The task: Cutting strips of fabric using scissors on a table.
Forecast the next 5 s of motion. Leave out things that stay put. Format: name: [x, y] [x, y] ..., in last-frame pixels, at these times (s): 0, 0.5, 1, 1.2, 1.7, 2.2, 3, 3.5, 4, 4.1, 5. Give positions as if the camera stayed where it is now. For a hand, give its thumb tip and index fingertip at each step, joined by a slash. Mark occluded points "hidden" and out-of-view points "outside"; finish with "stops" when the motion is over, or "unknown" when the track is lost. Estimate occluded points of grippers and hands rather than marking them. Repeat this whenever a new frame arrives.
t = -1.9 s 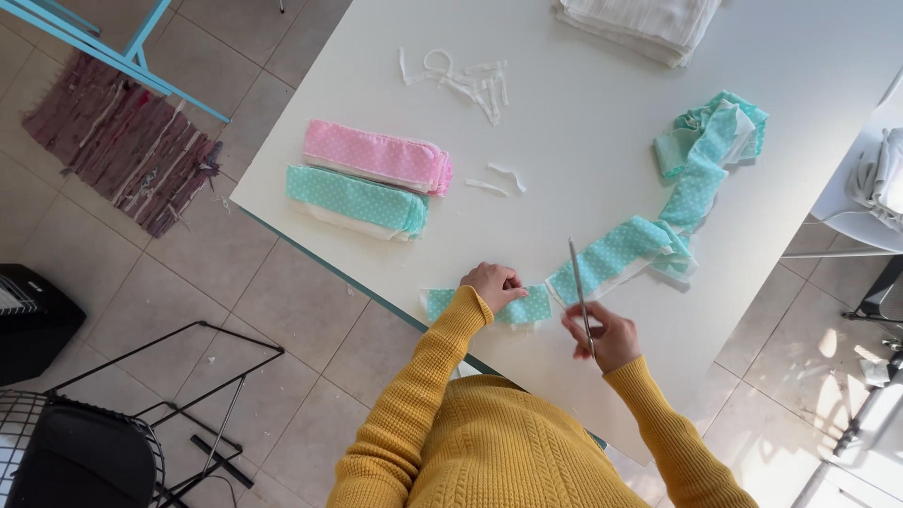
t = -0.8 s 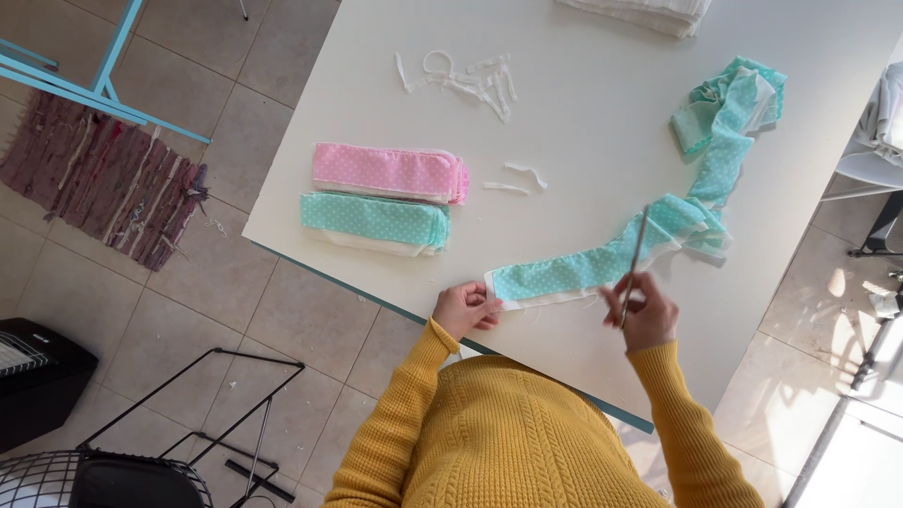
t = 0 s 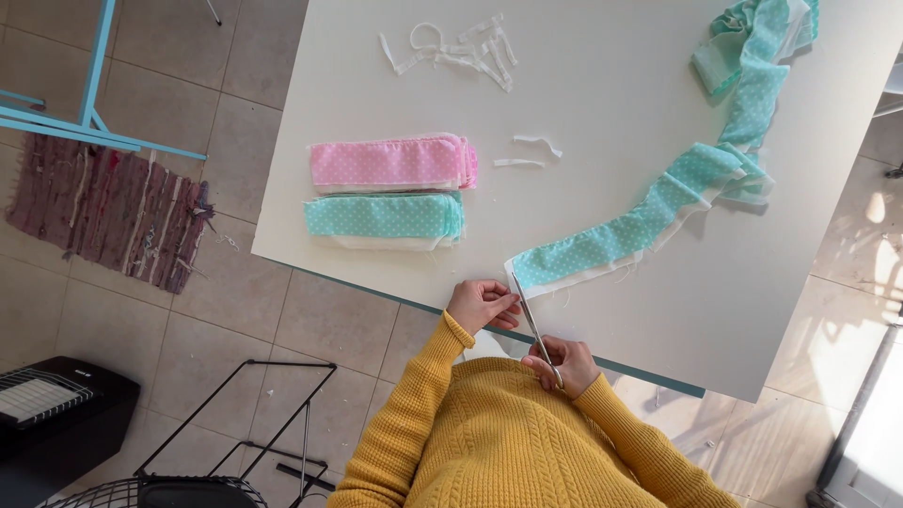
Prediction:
metal scissors: [538, 336] [536, 333] [527, 314] [527, 312] [594, 350] [529, 219] [454, 197] [492, 221] [609, 312] [668, 272] [667, 244]
long teal dotted fabric strip: [745, 127] [745, 127] [745, 127] [745, 127] [745, 127] [745, 127] [745, 127] [745, 127] [750, 119] [733, 102] [733, 102]
teal dotted fabric piece: [564, 260] [566, 259] [567, 260] [564, 259] [572, 265] [536, 272] [389, 237] [389, 229] [367, 227] stops
teal dotted fabric piece: [674, 195] [674, 195] [674, 195] [674, 195] [674, 195] [674, 195] [674, 195] [674, 195] [627, 261] [620, 250] [602, 256]
left hand: [515, 295]/[515, 301] [515, 294]/[516, 300] [509, 295]/[512, 301] [510, 296]/[512, 301] [538, 242]/[526, 218] [500, 278]/[494, 270] [337, 220]/[310, 207] [437, 267]/[441, 228] [561, 279]/[574, 247] [585, 304]/[599, 266] [579, 306]/[578, 269]
right hand: [523, 359]/[533, 366] [521, 357]/[534, 365] [514, 336]/[520, 342] [515, 339]/[529, 346] [591, 385]/[600, 373] [536, 259]/[545, 238] [443, 232]/[461, 217] [475, 254]/[495, 241] [599, 321]/[609, 318] [634, 299]/[644, 298] [659, 275]/[681, 278]

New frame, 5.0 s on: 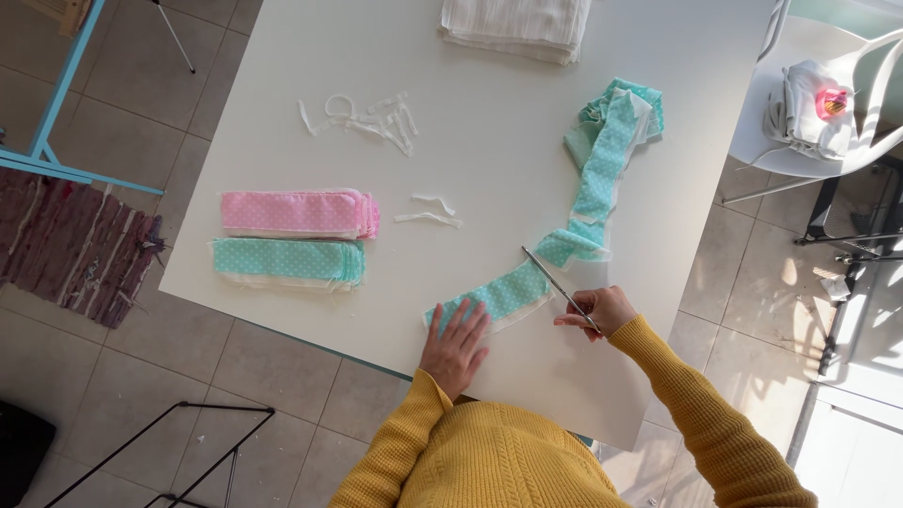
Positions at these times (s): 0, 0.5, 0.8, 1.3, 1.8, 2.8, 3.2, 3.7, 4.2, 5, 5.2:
metal scissors: [564, 294] [467, 276] [407, 259] [365, 235] [538, 313] [589, 257] [567, 239] [443, 245] [343, 224] [515, 341] [550, 316]
long teal dotted fabric strip: [602, 172] [602, 172] [602, 172] [602, 172] [590, 198] [592, 149] [592, 149] [592, 149] [592, 149] [582, 199] [577, 183]
teal dotted fabric piece: [490, 301] [457, 312] [352, 311] [296, 274] [277, 261] [277, 261] [277, 261] [277, 261] hidden hidden hidden
teal dotted fabric piece: hidden hidden hidden hidden [553, 268] [515, 279] [513, 272] [384, 290] [257, 265] [268, 248] [268, 248]
left hand: [485, 348]/[483, 313] [444, 314]/[437, 307] [323, 302]/[319, 296] [259, 261]/[244, 255] [428, 292]/[421, 270] [504, 365]/[504, 318] [486, 307]/[472, 283] [360, 289]/[360, 285] [248, 255]/[222, 242] [474, 319]/[473, 281] [498, 341]/[514, 310]
right hand: [556, 321]/[577, 325] [475, 308]/[468, 284] [410, 296]/[425, 277] [362, 270]/[379, 249] [535, 324]/[528, 300] [588, 287]/[604, 285] [562, 271]/[562, 255] [449, 277]/[463, 265] [349, 260]/[362, 242] [521, 356]/[514, 335] [537, 348]/[549, 345]

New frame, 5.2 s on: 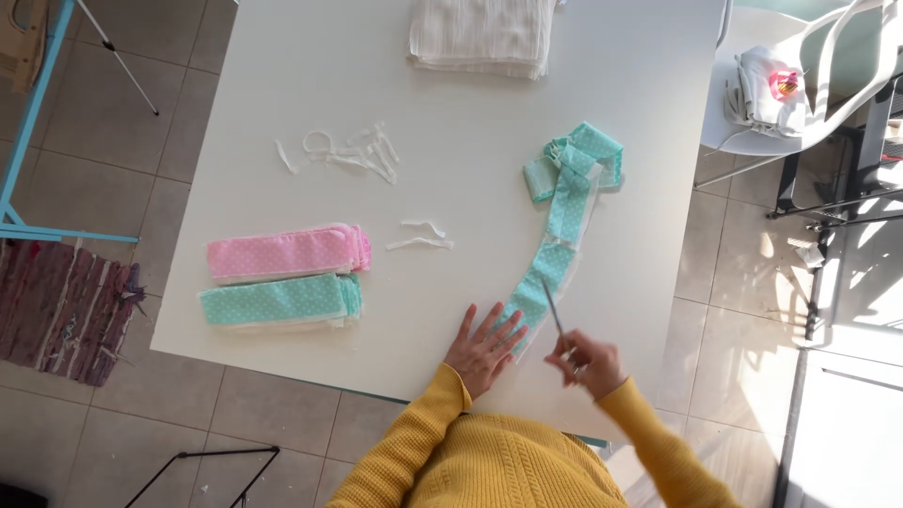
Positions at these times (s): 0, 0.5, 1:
metal scissors: [559, 327] [588, 295] [587, 313]
teal dotted fabric piece: [535, 294] [498, 310] [471, 313]
left hand: [512, 358]/[524, 326] [480, 351]/[486, 331] [500, 351]/[506, 318]
right hand: [550, 360]/[561, 356] [593, 329]/[609, 320] [592, 347]/[608, 336]

